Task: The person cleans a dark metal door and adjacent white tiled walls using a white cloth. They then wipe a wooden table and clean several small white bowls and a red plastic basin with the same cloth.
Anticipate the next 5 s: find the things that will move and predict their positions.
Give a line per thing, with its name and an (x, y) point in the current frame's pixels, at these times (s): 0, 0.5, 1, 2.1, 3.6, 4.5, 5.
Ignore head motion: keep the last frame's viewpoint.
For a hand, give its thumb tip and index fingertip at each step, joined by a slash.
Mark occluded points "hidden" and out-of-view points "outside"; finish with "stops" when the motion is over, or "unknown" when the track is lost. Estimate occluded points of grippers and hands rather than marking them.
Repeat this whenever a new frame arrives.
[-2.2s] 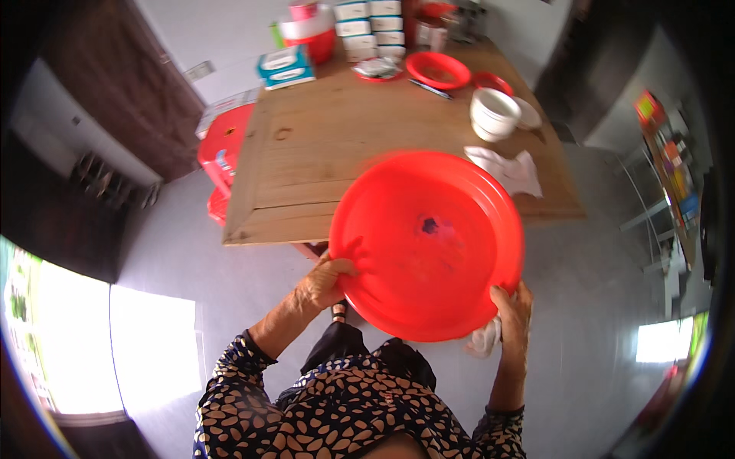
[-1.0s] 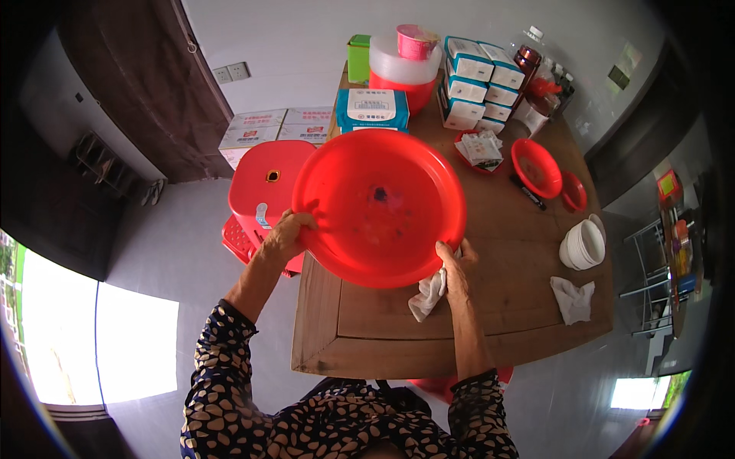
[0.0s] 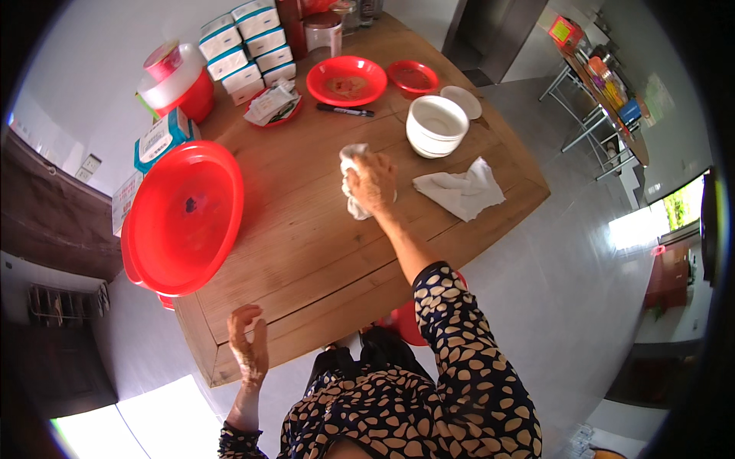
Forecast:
off-white rag: (355, 178) (404, 261) (519, 192) (522, 185) stops
thin white cloth: (462, 190) (462, 190) (462, 190) (454, 157) (426, 254) (379, 250) (428, 206)
stack of white bowls: (436, 126) (436, 126) (436, 126) (430, 125) (334, 176) stops
white bowl with pink print: (462, 102) (462, 102) (462, 102) (462, 102) (412, 212) (276, 290) (273, 295)
left hand: (261, 323)/(258, 313) (339, 285)/(339, 273) (396, 256)/(402, 241) (399, 147)/(383, 146) (301, 224)/(312, 221) (269, 304)/(264, 287) (270, 306)/(263, 288)
right hand: (349, 173)/(353, 159) (408, 270)/(408, 253) (521, 183)/(531, 169) (458, 139)/(456, 128) (426, 255)/(418, 249) (378, 252)/(368, 244) (423, 210)/(419, 196)

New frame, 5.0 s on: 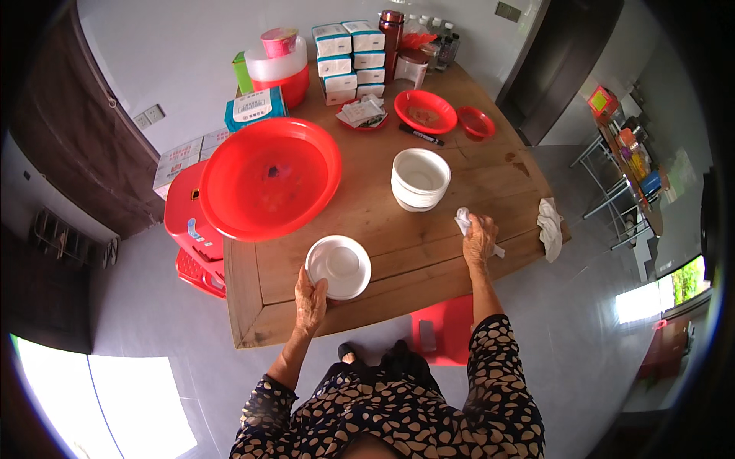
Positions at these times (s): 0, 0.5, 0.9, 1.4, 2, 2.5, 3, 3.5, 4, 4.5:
thin white cloth: (471, 229) (472, 214) (485, 178) (491, 144) (473, 136) (457, 135) (461, 136) (501, 149) (544, 205) (424, 259)
white bowl with pink print: (338, 267) (352, 267) (354, 268) (352, 269) (355, 269) (358, 265) (358, 265) (357, 266) (352, 267) (287, 322)
small red bowl: (475, 123) (475, 123) (475, 123) (475, 123) (475, 123) (475, 123) (475, 123) (480, 129) (517, 182) (356, 267)
left hand: (325, 280)/(321, 264) (333, 272)/(328, 260) (332, 273)/(324, 263) (332, 277)/(323, 273) (334, 277)/(323, 272) (337, 271)/(329, 267) (337, 273)/(328, 267) (336, 273)/(325, 267) (331, 275)/(323, 262) (274, 336)/(270, 318)
right hand: (468, 230)/(467, 217) (465, 214)/(460, 204) (472, 167)/(474, 173) (456, 124)/(460, 127) (449, 123)/(453, 125) (450, 127)/(454, 132) (449, 122)/(453, 129) (475, 143)/(475, 143) (535, 184)/(532, 188) (384, 282)/(381, 278)

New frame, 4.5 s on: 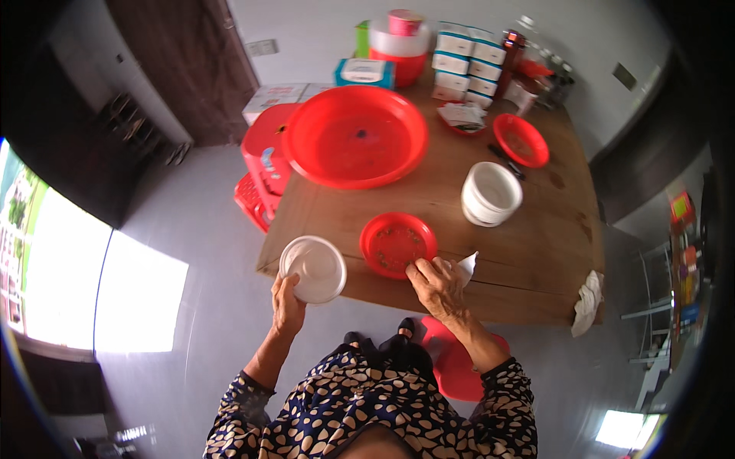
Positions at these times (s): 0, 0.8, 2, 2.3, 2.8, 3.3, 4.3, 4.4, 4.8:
thin white cloth: (464, 269) (358, 274) (353, 249) (354, 241) (306, 289) (341, 264) (348, 246) (334, 251) (350, 257)
white bowl with pink print: (312, 270) (354, 276) (356, 284) (340, 282) (322, 296) (318, 273) (317, 263) (314, 261) (333, 266)
small red bowl: (399, 244) (335, 256) stops
left hand: (295, 277)/(299, 260) (359, 285)/(368, 270) (365, 311)/(368, 294) (343, 307)/(347, 282) (339, 315)/(344, 285) (310, 280)/(318, 257) (287, 257)/(310, 241) (288, 253)/(314, 238) (312, 258)/(333, 242)
right hand: (418, 275)/(416, 269) (343, 277)/(341, 248) (351, 248)/(348, 231) (354, 245)/(356, 227) (310, 288)/(309, 276) (339, 281)/(342, 269) (350, 252)/(355, 231) (333, 269)/(344, 246) (357, 267)/(352, 254)

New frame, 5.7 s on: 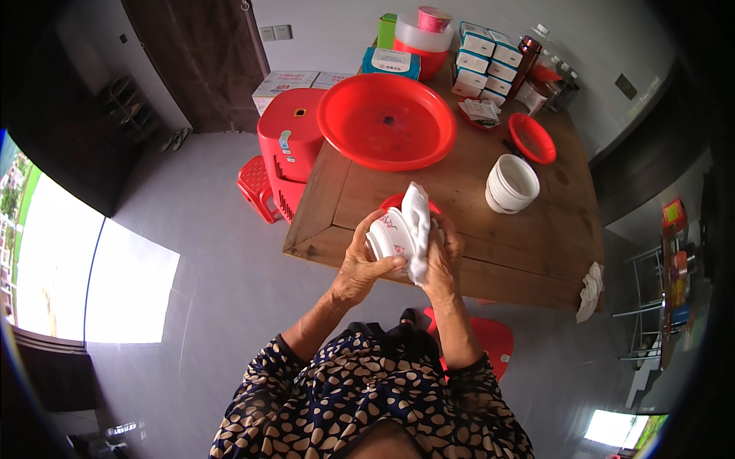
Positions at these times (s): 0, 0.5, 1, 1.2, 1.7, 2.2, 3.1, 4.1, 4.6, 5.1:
thin white cloth: (417, 225) (403, 221) (431, 288) (464, 254) (427, 289) (418, 275) (398, 242) (385, 221) (398, 203) (369, 233)
white bowl with pink print: (392, 239) (382, 243) (399, 256) (397, 252) (393, 251) (392, 247) (400, 214) (385, 248) (370, 232) (371, 248)
left hand: (402, 262)/(381, 210) (382, 262)/(379, 212) (403, 281)/(396, 220) (406, 282)/(391, 217) (404, 290)/(380, 216) (393, 262)/(383, 222) (405, 253)/(405, 234) (392, 272)/(399, 256) (362, 262)/(367, 229) (372, 269)/(383, 248)
right hand: (429, 223)/(420, 216) (387, 247)/(383, 232) (429, 265)/(414, 262) (457, 251)/(447, 236) (426, 296)/(426, 275) (413, 290)/(415, 272) (402, 253)/(406, 234) (393, 225)/(386, 204) (405, 216)/(405, 198) (385, 242)/(380, 218)

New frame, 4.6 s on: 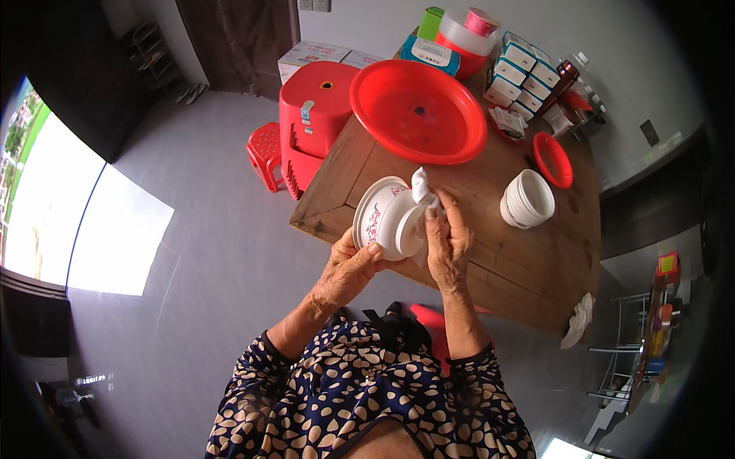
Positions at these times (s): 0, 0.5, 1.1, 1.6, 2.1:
thin white cloth: (423, 194) (390, 220) (407, 221) (381, 231) (413, 262)
white bowl with pink print: (388, 218) (386, 235) (379, 216) (395, 214) (398, 218)
left hand: (375, 248)/(385, 215) (384, 257)/(397, 237) (364, 226)/(373, 200) (358, 220)/(389, 214) (358, 214)/(390, 210)
right hand: (428, 209)/(430, 191) (405, 231)/(405, 206) (400, 247)/(410, 220) (382, 255)/(373, 237) (421, 266)/(420, 253)

